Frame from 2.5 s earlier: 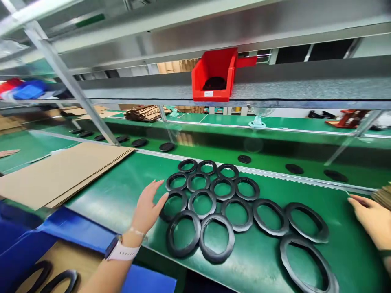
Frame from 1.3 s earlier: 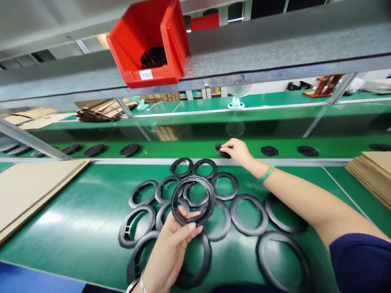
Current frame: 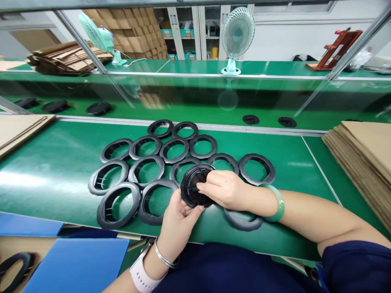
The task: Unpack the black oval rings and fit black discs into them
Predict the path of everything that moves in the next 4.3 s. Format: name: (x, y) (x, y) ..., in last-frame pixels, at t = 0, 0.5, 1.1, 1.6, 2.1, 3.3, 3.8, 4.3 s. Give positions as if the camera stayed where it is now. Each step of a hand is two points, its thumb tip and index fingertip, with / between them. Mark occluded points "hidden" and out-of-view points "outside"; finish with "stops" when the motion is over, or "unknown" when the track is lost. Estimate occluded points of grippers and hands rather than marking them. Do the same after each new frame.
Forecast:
black oval ring: (199, 186) (201, 189) (202, 191) (199, 187) (198, 194) (209, 133) (196, 109) (196, 109)
black oval ring: (158, 202) (158, 202) (158, 202) (158, 202) (158, 202) hidden hidden (196, 196)
black ribbed disc: (200, 186) (202, 189) (202, 191) (199, 187) (198, 194) (208, 132) (196, 108) (196, 108)
black ribbed disc: (250, 120) (250, 120) (250, 120) (250, 120) (250, 120) (250, 120) (239, 118) (231, 116)
left hand: (206, 203)/(195, 192) (207, 206)/(196, 195) (206, 209)/(194, 199) (207, 207)/(188, 187) (194, 197)/(191, 189) unknown
right hand: (203, 190)/(201, 187) (204, 194)/(206, 194) (205, 194)/(197, 184) (205, 175)/(202, 167) (202, 185)/(204, 178) (216, 125)/(211, 124) (211, 110)/(213, 109) (229, 114)/(230, 114)

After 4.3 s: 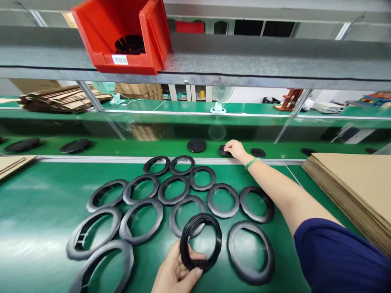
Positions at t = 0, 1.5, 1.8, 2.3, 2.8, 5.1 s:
black oval ring: (201, 243) (205, 243) (204, 242) (203, 245) (202, 246) (215, 154)
black oval ring: (189, 217) (189, 217) (189, 217) (189, 217) (189, 217) (201, 234)
black ribbed disc: (225, 151) (210, 242) (209, 242) (210, 244) (205, 247) (215, 153)
black ribbed disc: (258, 152) (258, 152) (258, 152) (258, 152) (258, 152) (241, 152)
left hand: (204, 267)/(193, 251) (210, 267)/(195, 250) (210, 267)/(193, 247) (210, 269)/(191, 246) (206, 267)/(184, 240) (196, 245)/(194, 232)
right hand: (223, 149)/(224, 149) (207, 248)/(209, 245) (211, 247)/(205, 245) (210, 248)/(199, 242) (209, 234)/(200, 215) (241, 150)/(242, 150)

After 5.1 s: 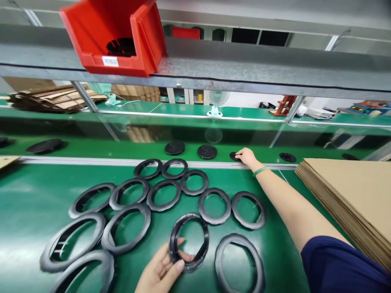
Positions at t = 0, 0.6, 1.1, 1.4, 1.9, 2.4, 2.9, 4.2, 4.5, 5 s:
black oval ring: (189, 242) (190, 240) (188, 241) (189, 241) (188, 243) (186, 242) (189, 248) stops
black ribbed disc: (235, 156) (189, 237) (191, 243) (190, 243) (189, 243) (188, 243) (189, 249) stops
left hand: (182, 254)/(183, 239) (194, 266)/(183, 241) (195, 265)/(181, 243) (195, 267)/(181, 244) (197, 266)/(181, 246) (196, 266)/(179, 248) (197, 274)/(179, 242) (182, 253)/(180, 247) stops
right hand: (235, 154)/(236, 154) (199, 230)/(197, 230) (197, 246)/(198, 247) (195, 246)/(198, 246) (198, 244)/(192, 243) (193, 245)/(183, 233) (192, 235)/(193, 226) (191, 243)/(189, 235) (191, 243)/(188, 234) (190, 243)/(184, 233)

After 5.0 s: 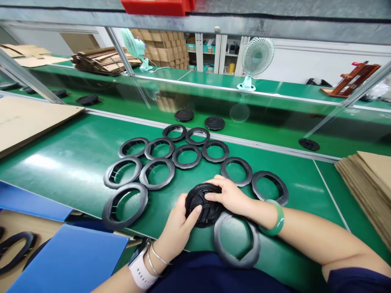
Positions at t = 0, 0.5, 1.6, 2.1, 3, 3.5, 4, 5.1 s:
black oval ring: (204, 205) (204, 206) (246, 128) (253, 126) stops
black oval ring: (236, 172) (236, 172) (236, 172) (236, 172) (204, 182) (198, 183) (202, 183) (205, 184)
black ribbed disc: (204, 205) (205, 206) (241, 128) (251, 126) stops
black ribbed disc: (309, 144) (309, 144) (309, 144) (302, 139) (272, 122) (233, 154) (221, 167) (209, 181)
left hand: (199, 205)/(198, 200) (199, 206)/(197, 201) (198, 201)/(196, 186) (224, 190)/(229, 185) (199, 187)/(198, 187) (203, 199)/(193, 173) (197, 187)/(197, 180) (211, 200)/(202, 183)
right hand: (205, 198)/(201, 190) (203, 197)/(205, 195) (248, 133)/(249, 126) (289, 133)/(292, 133) (271, 122)/(270, 122) (225, 155)/(224, 155) (217, 168)/(217, 168) (211, 183)/(214, 186)

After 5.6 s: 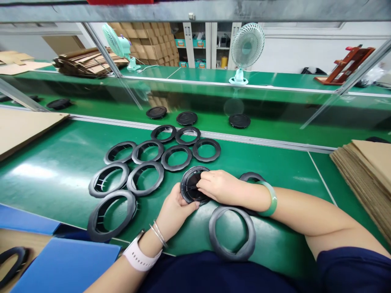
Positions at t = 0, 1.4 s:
right hand: (200, 189)/(202, 189) (201, 182)/(203, 176)

